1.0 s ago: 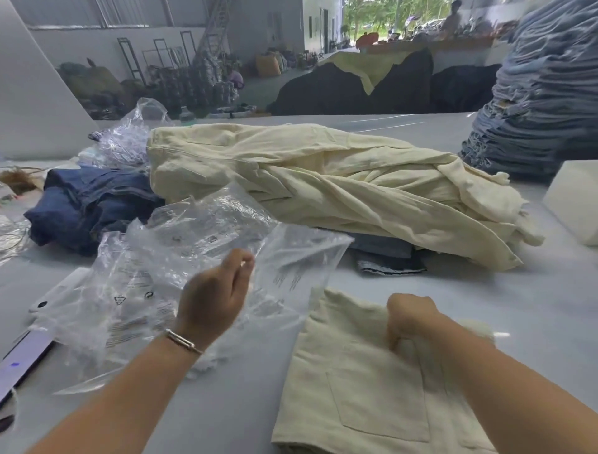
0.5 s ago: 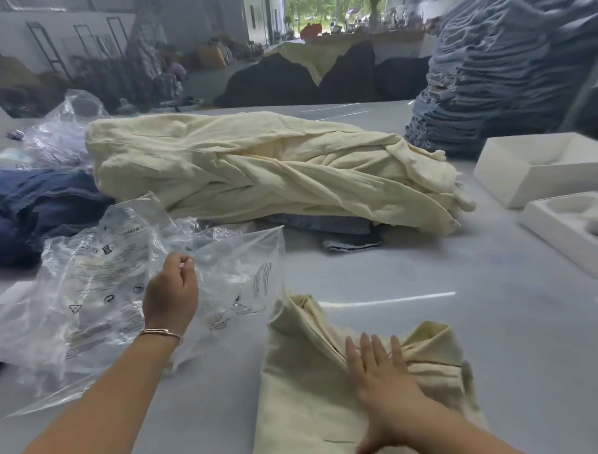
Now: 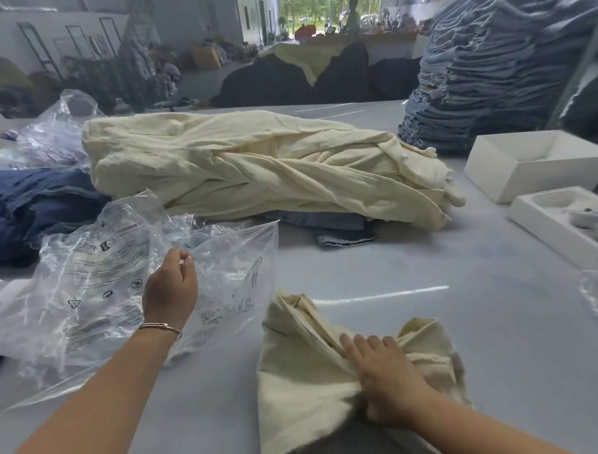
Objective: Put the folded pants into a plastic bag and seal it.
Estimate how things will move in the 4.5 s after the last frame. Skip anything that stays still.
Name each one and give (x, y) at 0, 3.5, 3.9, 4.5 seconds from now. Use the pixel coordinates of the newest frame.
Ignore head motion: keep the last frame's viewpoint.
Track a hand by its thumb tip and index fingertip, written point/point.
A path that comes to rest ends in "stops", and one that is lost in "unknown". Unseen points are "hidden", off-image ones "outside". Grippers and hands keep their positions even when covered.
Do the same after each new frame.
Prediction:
folded cream pants: (355, 379) hidden hidden (331, 313)
clear plastic bag: (224, 281) (346, 280) (336, 304) (333, 310)
left hand: (186, 257)/(188, 260) (323, 362)/(322, 396) (281, 380)/(285, 315) (319, 399)/(310, 329)

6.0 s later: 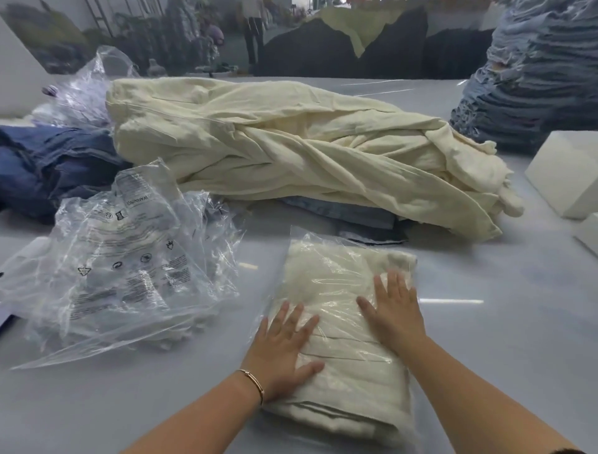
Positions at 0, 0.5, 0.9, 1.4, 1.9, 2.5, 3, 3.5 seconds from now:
clear plastic bag: (344, 335) (340, 338) (330, 337) (327, 344) (328, 345) (308, 349) (311, 351) (324, 354)
left hand: (323, 359)/(317, 311) (269, 374)/(269, 323) (240, 380)/(221, 388) (218, 393)/(205, 405) (200, 401)/(198, 408) (201, 405)/(193, 414) (199, 403)/(186, 413) (241, 359)/(229, 365)
right hand: (361, 290)/(377, 266) (405, 350)/(413, 332) (404, 444)/outside (421, 453)/outside outside (208, 414)/(193, 428) outside (433, 401)/(442, 411)

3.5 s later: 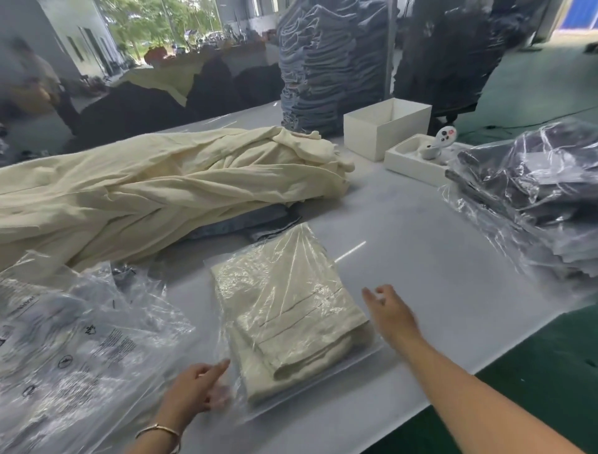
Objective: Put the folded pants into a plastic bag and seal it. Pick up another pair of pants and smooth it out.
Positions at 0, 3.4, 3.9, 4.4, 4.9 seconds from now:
loose cream pants: (159, 187) (269, 252) (276, 271) (293, 276) (276, 226)
left hand: (229, 366)/(221, 381) (255, 236)/(253, 208) (312, 340)/(288, 321) (239, 289)/(187, 225) (116, 152)/(119, 144)
right hand: (365, 288)/(374, 295) (298, 260)/(294, 189) (316, 289)/(298, 305) (310, 264)/(268, 257) (360, 162)/(361, 173)

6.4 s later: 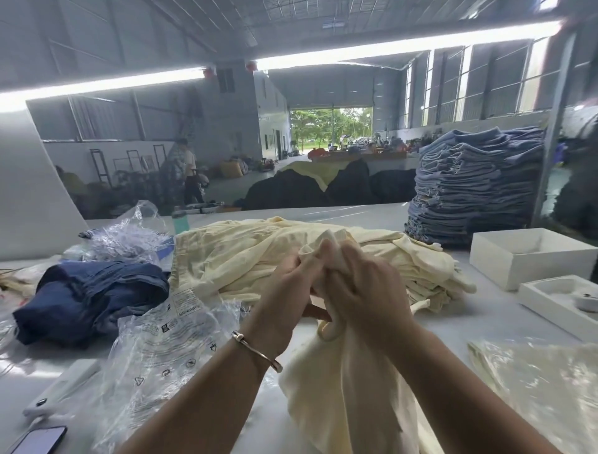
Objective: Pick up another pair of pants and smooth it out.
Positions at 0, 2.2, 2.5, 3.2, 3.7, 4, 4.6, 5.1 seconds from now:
loose cream pants: (350, 374) hidden (354, 288) (314, 393) (307, 392) (352, 387) (401, 389) (404, 367)

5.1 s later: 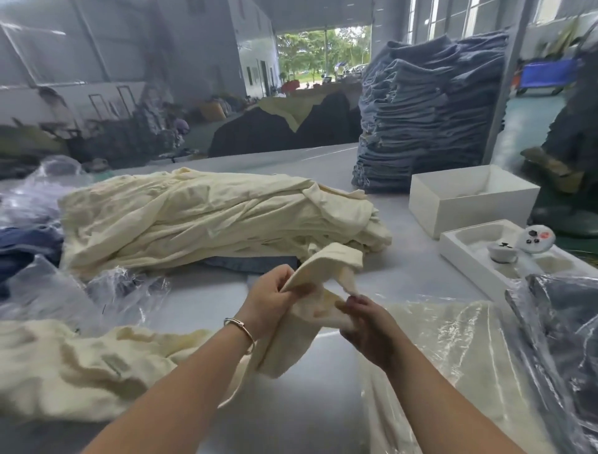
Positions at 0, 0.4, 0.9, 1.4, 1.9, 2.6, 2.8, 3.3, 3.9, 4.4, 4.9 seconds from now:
loose cream pants: (206, 356) (226, 340) (222, 347) (220, 367) (224, 372) (208, 366) (201, 363) (181, 373) (176, 401) (176, 410) (179, 427)
left hand: (314, 283)/(293, 291) (250, 226)/(249, 245) (240, 204)/(241, 220) (335, 311)/(328, 295) (351, 330)/(352, 313) (211, 424)/(222, 378) (212, 425)/(225, 400) (209, 384)/(217, 375) (116, 436)/(140, 421) (114, 390)/(120, 394) outside
right hand: (338, 303)/(337, 298) (402, 333)/(393, 319) (391, 319)/(383, 321) (414, 421)/(398, 403) (405, 327)/(373, 352) (395, 346)/(357, 358) (395, 350)/(359, 359) (360, 372)/(362, 386) (375, 385)/(389, 399) (386, 383)/(366, 391) (370, 408)/(364, 408)

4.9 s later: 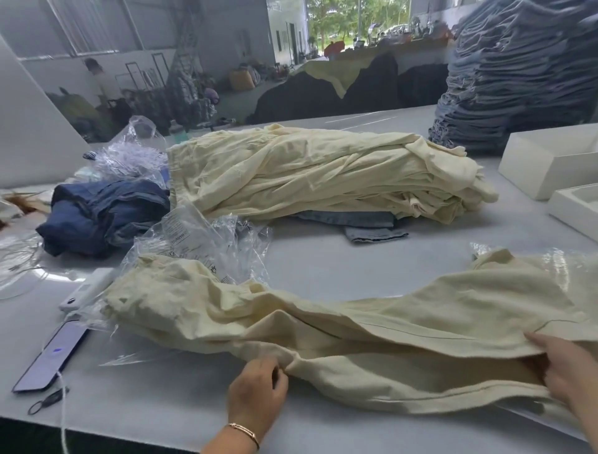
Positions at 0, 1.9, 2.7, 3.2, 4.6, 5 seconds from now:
loose cream pants: (336, 342) hidden hidden (242, 314) (181, 295) (223, 306)

